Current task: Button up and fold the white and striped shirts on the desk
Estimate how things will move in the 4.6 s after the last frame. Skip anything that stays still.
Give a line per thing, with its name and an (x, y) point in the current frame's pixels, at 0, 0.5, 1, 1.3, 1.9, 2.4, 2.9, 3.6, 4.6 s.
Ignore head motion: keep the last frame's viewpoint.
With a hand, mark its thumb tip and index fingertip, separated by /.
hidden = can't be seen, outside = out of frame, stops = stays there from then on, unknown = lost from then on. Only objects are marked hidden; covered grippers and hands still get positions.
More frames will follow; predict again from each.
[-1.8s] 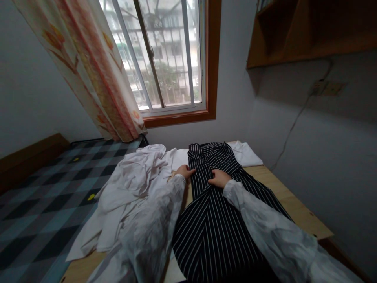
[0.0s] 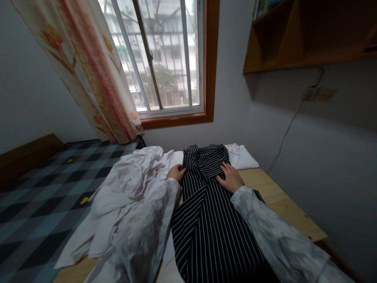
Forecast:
black shirt with white stripes: (209, 204) (203, 200) (207, 199) (203, 193) (201, 196) (201, 196) (206, 195) stops
left hand: (185, 169)/(183, 171) (179, 165)/(177, 168) (182, 160)/(181, 162) (179, 153)/(179, 153) (184, 177)/(180, 171) (192, 204)/(187, 201) (196, 205)/(196, 196) (185, 227)/(179, 225) (180, 203)/(171, 206)
right hand: (218, 176)/(220, 167) (209, 167)/(209, 160) (217, 157)/(214, 151) (213, 148)/(212, 138) (205, 170)/(201, 162) (197, 184)/(194, 184) (215, 181)/(213, 175) (230, 178)/(232, 181) (192, 203)/(191, 193)

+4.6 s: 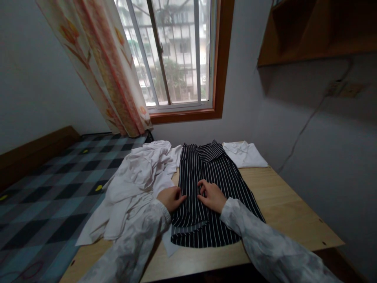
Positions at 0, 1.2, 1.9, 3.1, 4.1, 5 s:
black shirt with white stripes: (212, 193) (210, 194) (214, 194) (208, 194) (203, 193) (202, 193)
left hand: (187, 196)/(178, 199) (191, 200)/(191, 191) (217, 187)/(217, 184) (204, 176)/(200, 171) (206, 177)/(203, 181) (205, 188)/(199, 188)
right hand: (198, 197)/(198, 188) (231, 176)/(234, 168) (231, 169)/(234, 169) (212, 154)/(212, 153) (208, 202)/(205, 199) (218, 190)/(223, 190)

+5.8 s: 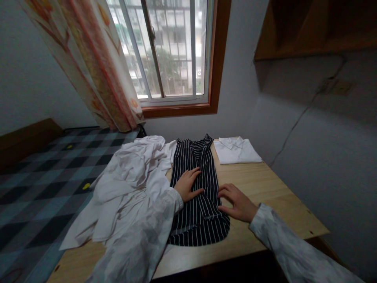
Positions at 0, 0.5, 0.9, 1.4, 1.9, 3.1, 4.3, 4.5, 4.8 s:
black shirt with white stripes: (197, 189) (199, 187) (201, 180) (201, 179) (200, 181) (201, 183) (202, 196) stops
left hand: (203, 190)/(202, 172) (204, 190)/(202, 172) (206, 181)/(203, 167) (204, 175)/(197, 162) (202, 180)/(201, 166) (213, 209)/(215, 207) (184, 192)/(184, 193) (184, 198)/(183, 199) (184, 164)/(176, 163)
right hand: (219, 208)/(219, 200) (212, 181)/(209, 169) (213, 170)/(209, 163) (210, 173)/(207, 164) (210, 180)/(207, 170) (237, 212)/(228, 209) (225, 196)/(216, 184) (227, 201)/(218, 190) (218, 165)/(219, 163)

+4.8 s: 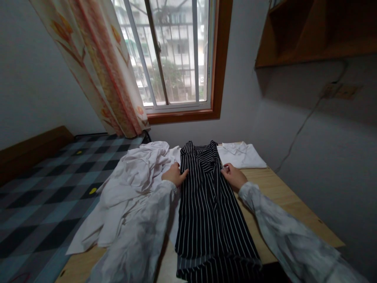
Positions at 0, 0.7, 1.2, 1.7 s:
black shirt with white stripes: (207, 203) (208, 210) (210, 210) (208, 204)
left hand: (188, 170)/(180, 168) (188, 187)/(182, 190) (201, 177)/(198, 169) (207, 168)/(206, 168)
right hand: (222, 171)/(223, 168) (227, 188)/(222, 184) (214, 167)/(220, 167) (212, 162)/(212, 164)

